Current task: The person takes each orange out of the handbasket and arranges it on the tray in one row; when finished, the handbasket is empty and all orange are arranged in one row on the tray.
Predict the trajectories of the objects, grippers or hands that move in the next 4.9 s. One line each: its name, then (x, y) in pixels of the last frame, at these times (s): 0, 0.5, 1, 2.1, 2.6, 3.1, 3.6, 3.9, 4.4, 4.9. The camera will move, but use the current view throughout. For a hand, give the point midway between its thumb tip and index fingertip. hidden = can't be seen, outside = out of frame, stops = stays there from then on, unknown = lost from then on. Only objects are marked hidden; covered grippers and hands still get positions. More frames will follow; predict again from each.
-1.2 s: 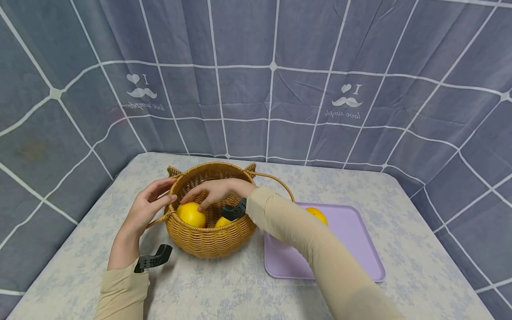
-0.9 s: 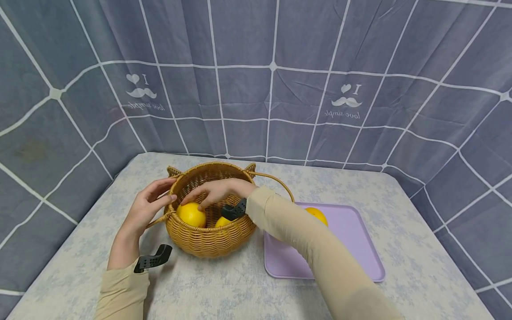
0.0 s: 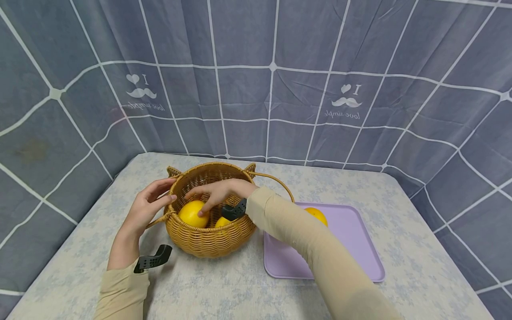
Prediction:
orange: (194, 214) (196, 216) (197, 217) (201, 213) (201, 206) (207, 191) (230, 180) (251, 176) (285, 181) (320, 192)
right hand: (188, 208) (192, 213) (192, 216) (195, 212) (194, 204) (202, 188) (230, 178) (251, 174) (287, 178) (323, 189)

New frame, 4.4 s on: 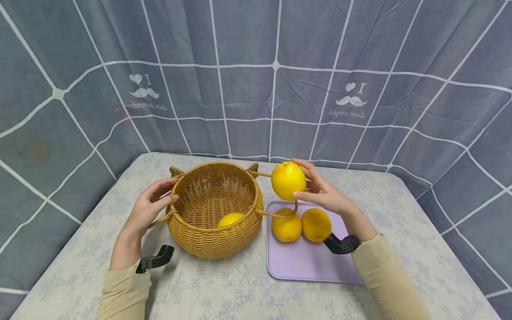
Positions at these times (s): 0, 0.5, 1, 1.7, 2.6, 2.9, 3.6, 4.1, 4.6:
orange: (289, 180) (324, 192) (345, 205) (348, 219) (345, 226) (344, 226) (338, 225) stops
right hand: (290, 178) (327, 189) (350, 200) (352, 214) (346, 220) (345, 220) (339, 217) (337, 221) (338, 224)

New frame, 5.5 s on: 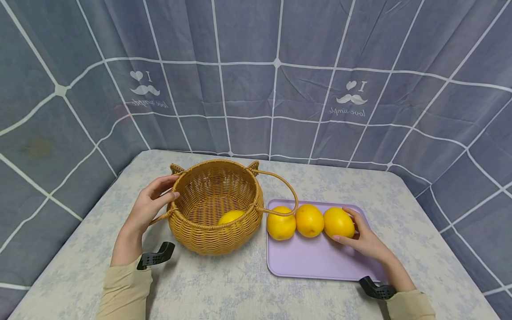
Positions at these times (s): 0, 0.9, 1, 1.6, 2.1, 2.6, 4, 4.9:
orange: (338, 224) (342, 223) (342, 223) (343, 225) (343, 226) (350, 227) stops

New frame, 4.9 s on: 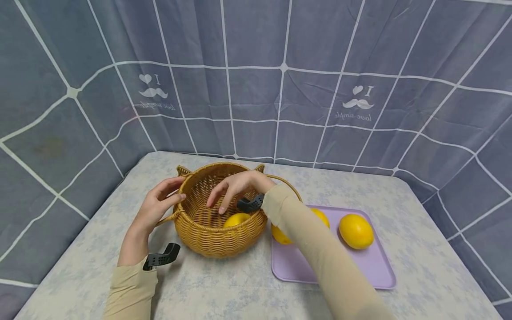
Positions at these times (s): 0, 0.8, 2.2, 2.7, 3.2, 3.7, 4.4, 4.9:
orange: (238, 222) (237, 223) (223, 226) (218, 225) stops
right hand: (211, 208) (217, 218) (218, 219) (216, 217) (214, 218) stops

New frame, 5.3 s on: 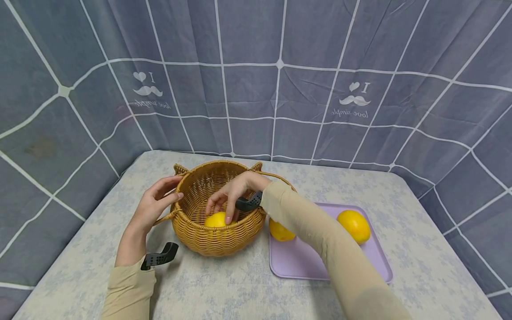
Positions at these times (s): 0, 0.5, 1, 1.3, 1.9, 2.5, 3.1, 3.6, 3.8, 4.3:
orange: (218, 222) (222, 222) (220, 221) (217, 218) (213, 202) (251, 171) (317, 168) (358, 184) (373, 189) (382, 200)
right hand: (215, 220) (216, 223) (214, 222) (211, 214) (212, 190) (254, 161) (325, 166) (364, 183) (377, 188) (386, 200)

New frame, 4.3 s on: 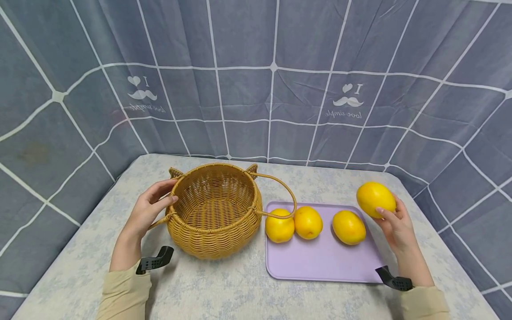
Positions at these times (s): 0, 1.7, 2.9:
orange: (376, 200) (366, 224) (367, 229)
right hand: (379, 199) (361, 218) (363, 224)

